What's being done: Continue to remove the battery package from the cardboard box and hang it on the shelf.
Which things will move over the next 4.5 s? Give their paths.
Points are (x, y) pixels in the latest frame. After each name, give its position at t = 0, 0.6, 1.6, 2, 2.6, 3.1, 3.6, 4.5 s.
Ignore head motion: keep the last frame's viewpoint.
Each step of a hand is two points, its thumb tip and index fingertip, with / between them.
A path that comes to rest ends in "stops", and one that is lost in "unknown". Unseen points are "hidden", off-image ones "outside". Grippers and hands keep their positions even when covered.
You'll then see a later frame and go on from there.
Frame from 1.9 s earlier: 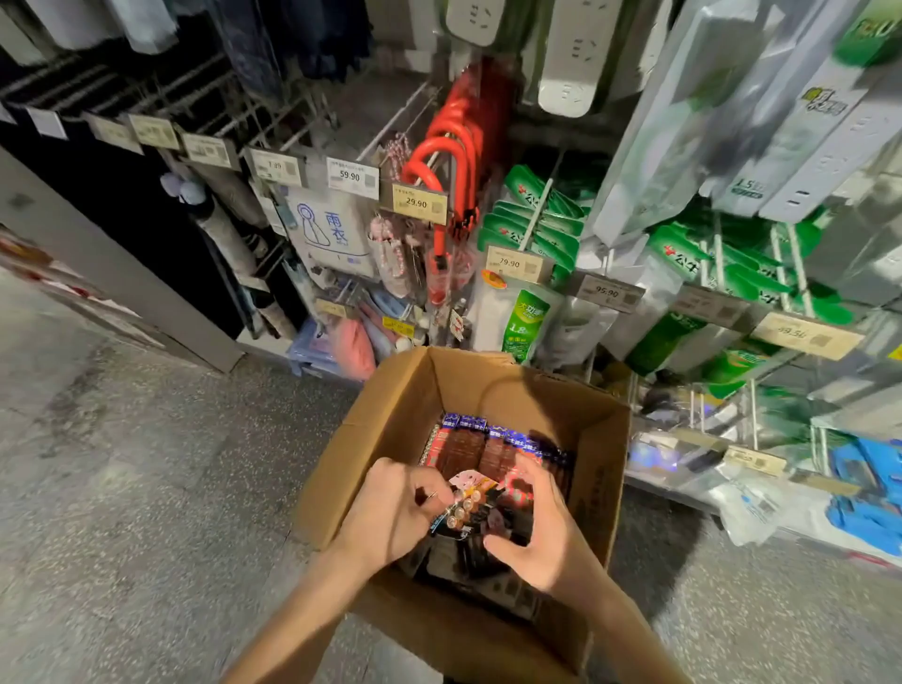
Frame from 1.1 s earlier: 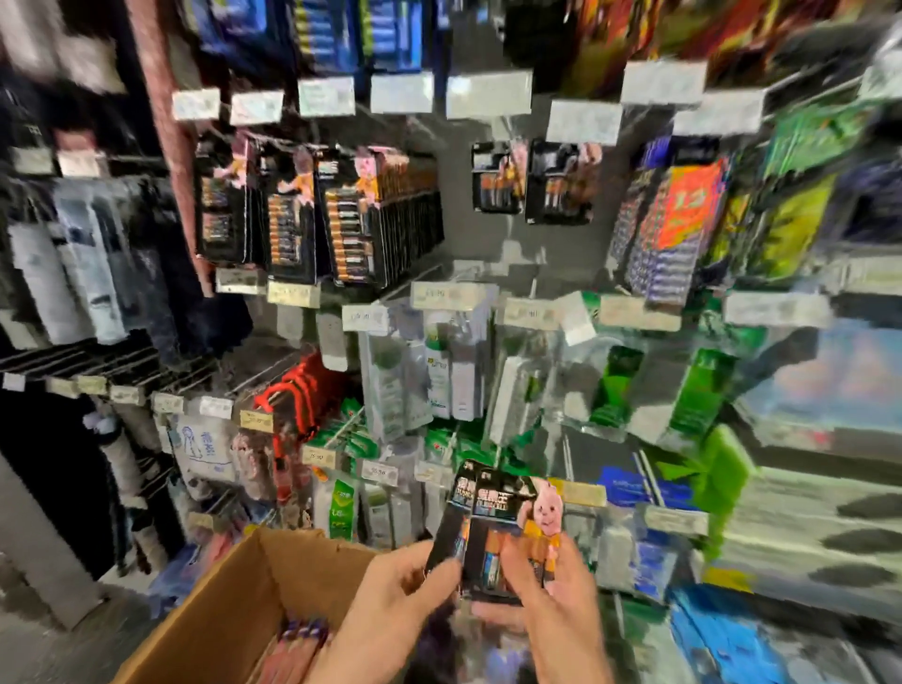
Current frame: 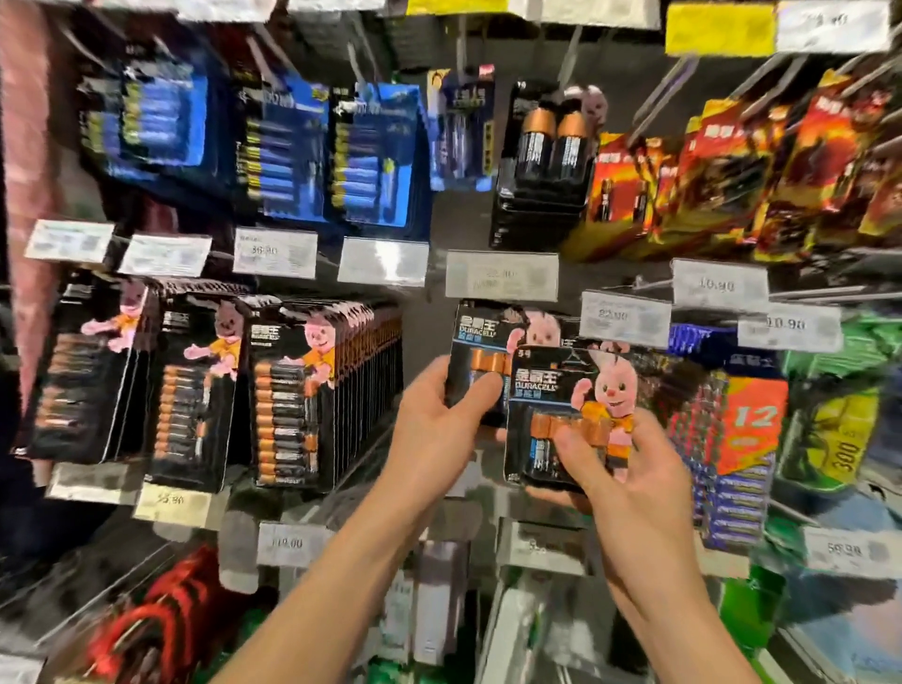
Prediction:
black Duracell battery pack: (569, 420) (547, 405) (504, 358) (497, 353) (493, 362) (491, 355) (487, 352) (493, 365)
left hand: (495, 376)/(495, 364) (488, 367)/(483, 368) (469, 332)/(475, 341) (464, 323)/(467, 331) (463, 337)/(465, 345) (461, 329)/(460, 342) (459, 329)/(457, 347) (433, 472)/(418, 442)
right hand: (561, 435)/(573, 411) (541, 411)/(551, 389) (509, 363)/(512, 342) (501, 352)/(504, 339) (496, 362)/(499, 359) (499, 376)/(508, 385) (475, 412)/(507, 405) (491, 528)/(492, 492)

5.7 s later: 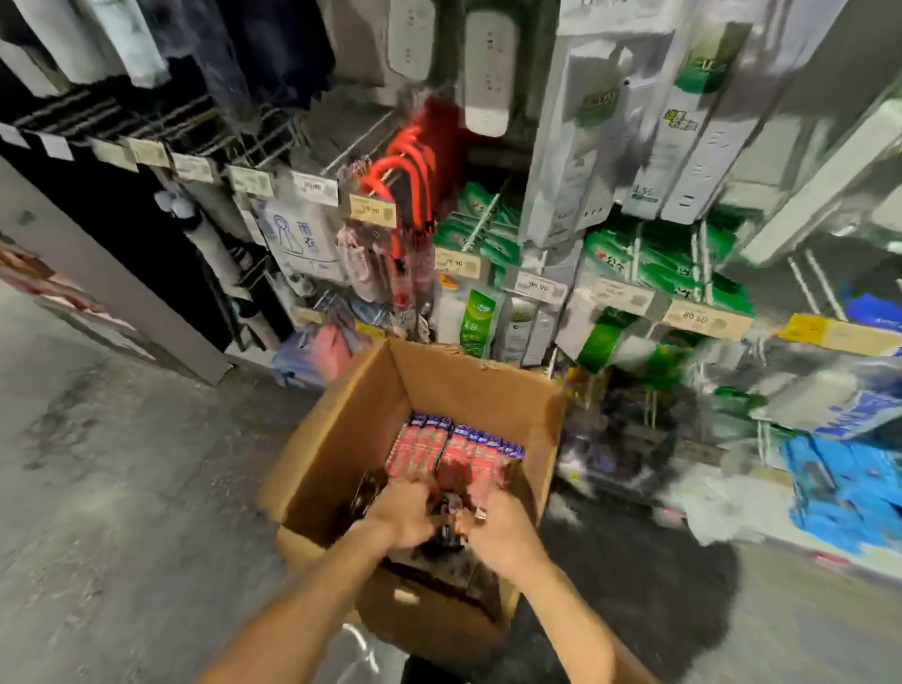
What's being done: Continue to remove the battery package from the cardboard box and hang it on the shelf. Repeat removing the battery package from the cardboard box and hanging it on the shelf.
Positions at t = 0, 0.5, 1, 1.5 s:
black Duracell battery pack: hidden (450, 511) (444, 508) (444, 465)
black Duracell battery pack: hidden (443, 518) (437, 515) (429, 473)
left hand: (441, 513)/(432, 496) (446, 522)/(440, 479) (432, 520)/(437, 502) (426, 456)/(419, 448)
right hand: (469, 516)/(465, 500) (427, 528)/(443, 516) (446, 507)/(458, 501) (448, 463)/(454, 459)

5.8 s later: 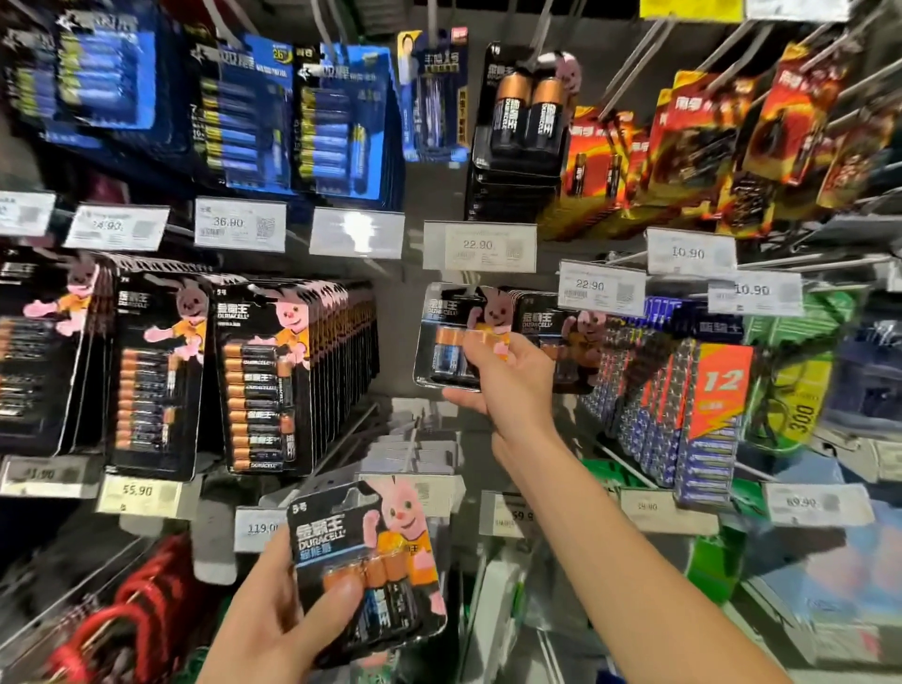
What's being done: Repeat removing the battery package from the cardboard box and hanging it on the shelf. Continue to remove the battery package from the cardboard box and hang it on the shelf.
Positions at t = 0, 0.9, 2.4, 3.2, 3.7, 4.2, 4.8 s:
black Duracell battery pack: (465, 336) (495, 323) hidden hidden hidden hidden hidden
black Duracell battery pack: (368, 567) (441, 351) (472, 333) (466, 332) (454, 354) hidden hidden
left hand: (361, 579)/(335, 490) (428, 360)/(424, 336) (462, 343)/(450, 338) (458, 347)/(432, 356) (421, 465)/(387, 425) outside unknown
right hand: (466, 340)/(468, 340) (468, 395)/(452, 395) (487, 354)/(486, 359) (454, 415)/(480, 408) (439, 536)/(449, 497) outside unknown

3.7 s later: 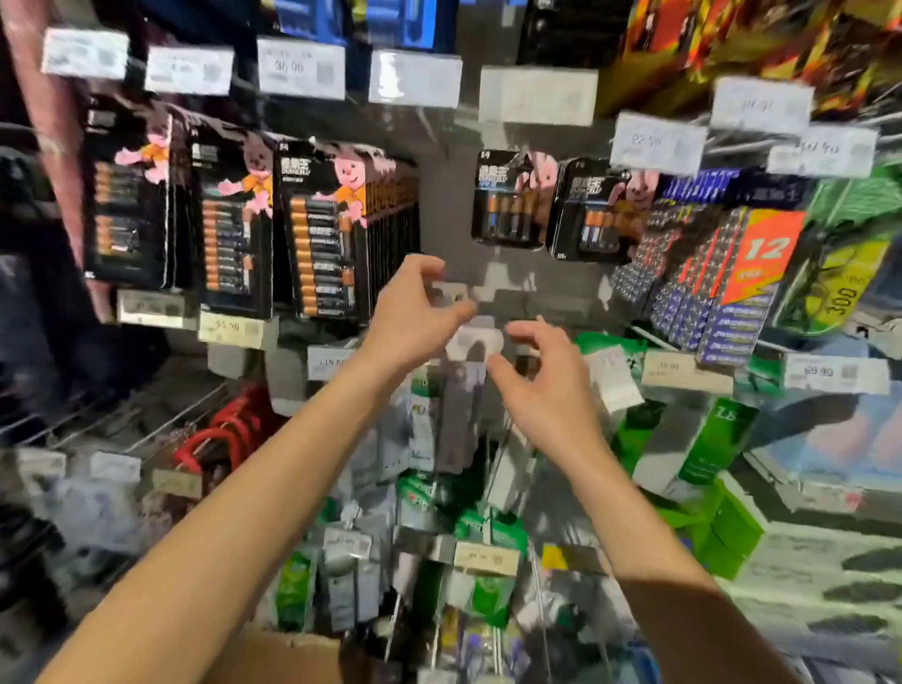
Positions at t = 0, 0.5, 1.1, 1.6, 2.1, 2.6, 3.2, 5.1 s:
left hand: (476, 300)/(445, 268) outside outside outside outside outside outside unknown
right hand: (490, 353)/(500, 326) outside outside outside outside outside outside unknown

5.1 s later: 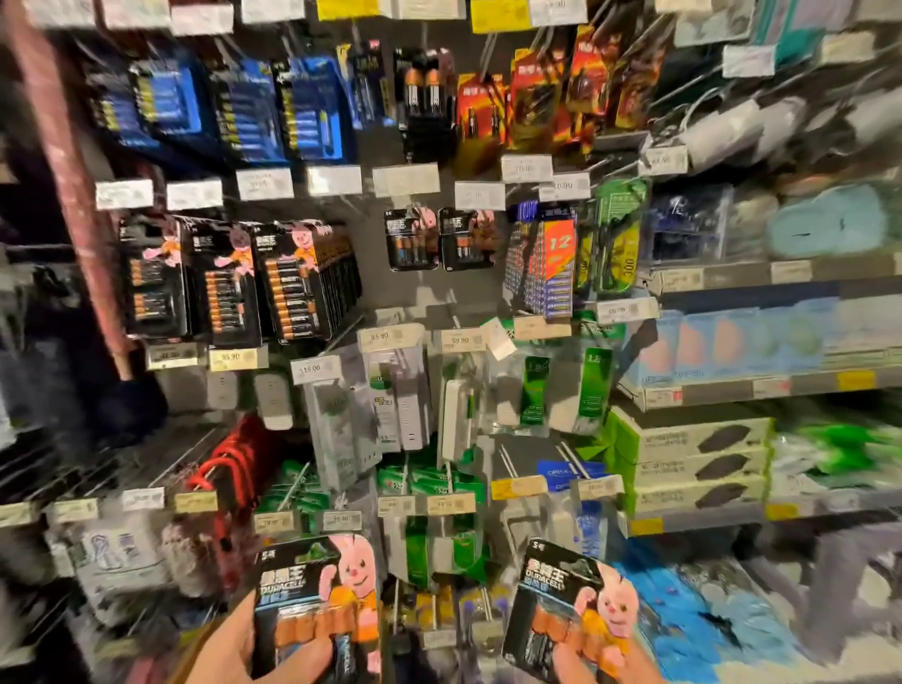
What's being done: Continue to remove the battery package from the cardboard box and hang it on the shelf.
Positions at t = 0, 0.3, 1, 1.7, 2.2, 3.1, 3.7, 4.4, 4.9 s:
black Duracell battery pack: hidden (386, 483) (411, 246) (411, 233) (411, 235) (412, 238) (411, 237) hidden hidden
black Duracell battery pack: hidden (614, 529) (466, 273) (447, 263) (446, 272) (458, 281) (456, 283) (416, 236) (413, 238)

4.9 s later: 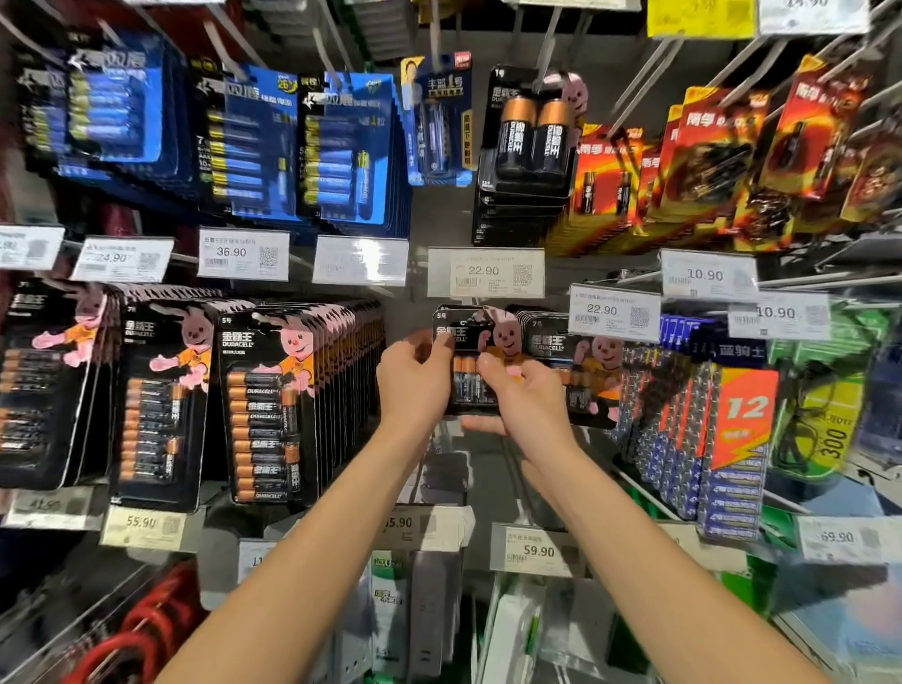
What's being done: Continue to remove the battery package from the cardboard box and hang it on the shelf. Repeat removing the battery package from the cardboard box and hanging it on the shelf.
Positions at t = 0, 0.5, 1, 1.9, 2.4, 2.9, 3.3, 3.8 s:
left hand: (443, 329)/(453, 339) (445, 328)/(445, 348) (444, 415)/(433, 396) unknown
right hand: (482, 355)/(482, 366) (473, 418)/(508, 386) (494, 534)/(494, 490) unknown

